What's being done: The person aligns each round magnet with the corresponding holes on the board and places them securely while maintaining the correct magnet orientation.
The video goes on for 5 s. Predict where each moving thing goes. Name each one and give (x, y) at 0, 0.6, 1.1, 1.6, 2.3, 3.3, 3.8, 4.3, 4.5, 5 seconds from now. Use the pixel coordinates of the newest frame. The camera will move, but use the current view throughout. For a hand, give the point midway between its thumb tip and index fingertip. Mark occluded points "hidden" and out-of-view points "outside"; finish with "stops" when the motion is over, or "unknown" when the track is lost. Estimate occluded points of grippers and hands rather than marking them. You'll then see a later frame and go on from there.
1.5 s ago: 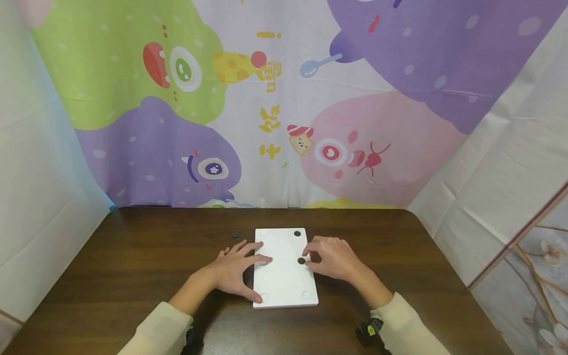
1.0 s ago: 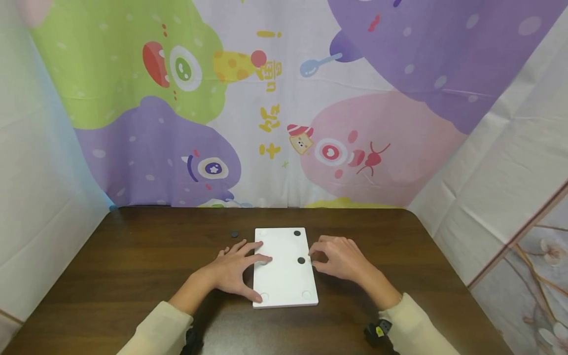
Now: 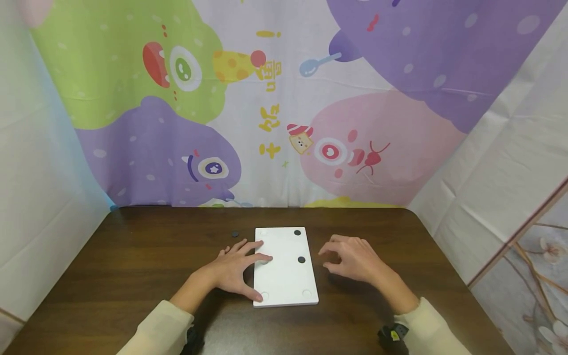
round black magnet: hidden (330, 279) (330, 279) (330, 279) (330, 279) (329, 279) (325, 275) (318, 278) (316, 279) (313, 282)
right hand: (319, 256) (318, 264) (322, 273) (325, 279) (326, 279) (327, 276) (322, 270) (316, 273) (314, 275) (310, 278)

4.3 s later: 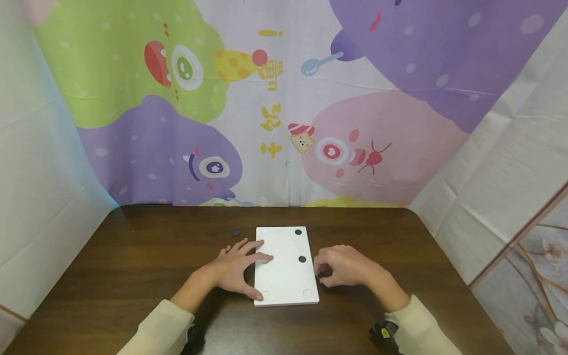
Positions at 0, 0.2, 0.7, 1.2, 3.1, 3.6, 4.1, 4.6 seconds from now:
round black magnet: (319, 277) (317, 279) (314, 282) (310, 285) (306, 292) stops
right hand: (317, 273) (315, 274) (311, 278) (307, 280) (303, 289) (302, 289) (301, 284) (299, 277)

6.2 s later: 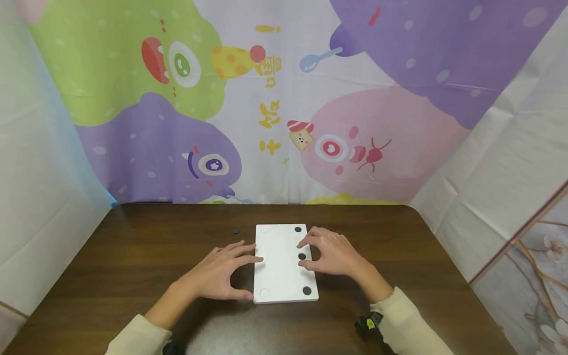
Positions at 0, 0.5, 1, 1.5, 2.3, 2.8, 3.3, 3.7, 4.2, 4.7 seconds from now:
left hand: (257, 273) (252, 273) (244, 272) (239, 276) (235, 282) (233, 283) (232, 283) (232, 283) stops

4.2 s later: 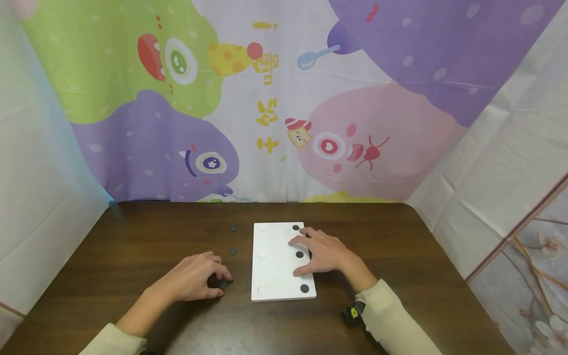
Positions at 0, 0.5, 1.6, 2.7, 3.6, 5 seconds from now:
round black magnet: (223, 285) (224, 286) (223, 287) (224, 279) (232, 280) (244, 277)
left hand: (228, 283) (227, 284) (225, 284) (226, 276) (232, 276) (243, 272)

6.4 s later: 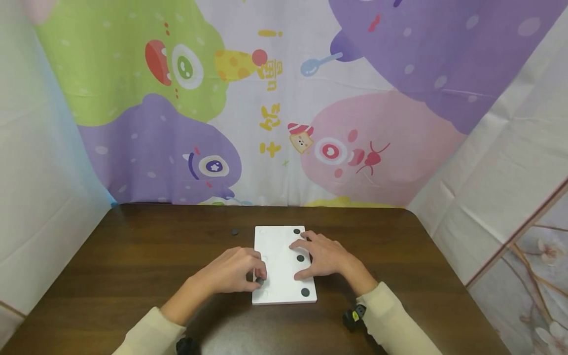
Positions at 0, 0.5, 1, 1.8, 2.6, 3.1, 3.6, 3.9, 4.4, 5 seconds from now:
round black magnet: (260, 281) (260, 285) (262, 291) stops
left hand: (259, 278) (258, 282) (260, 286) (263, 290) (262, 290) (263, 290) (264, 285) (265, 278) (264, 270) (257, 262)

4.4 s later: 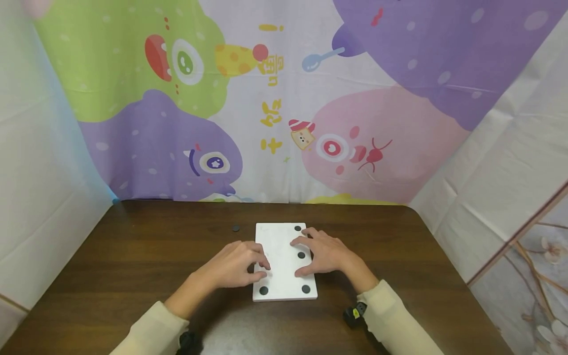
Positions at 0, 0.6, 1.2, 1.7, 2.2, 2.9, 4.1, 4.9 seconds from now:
left hand: (264, 267) (257, 259) (250, 256) (247, 253) (244, 249) (241, 245) (239, 249) (237, 251)

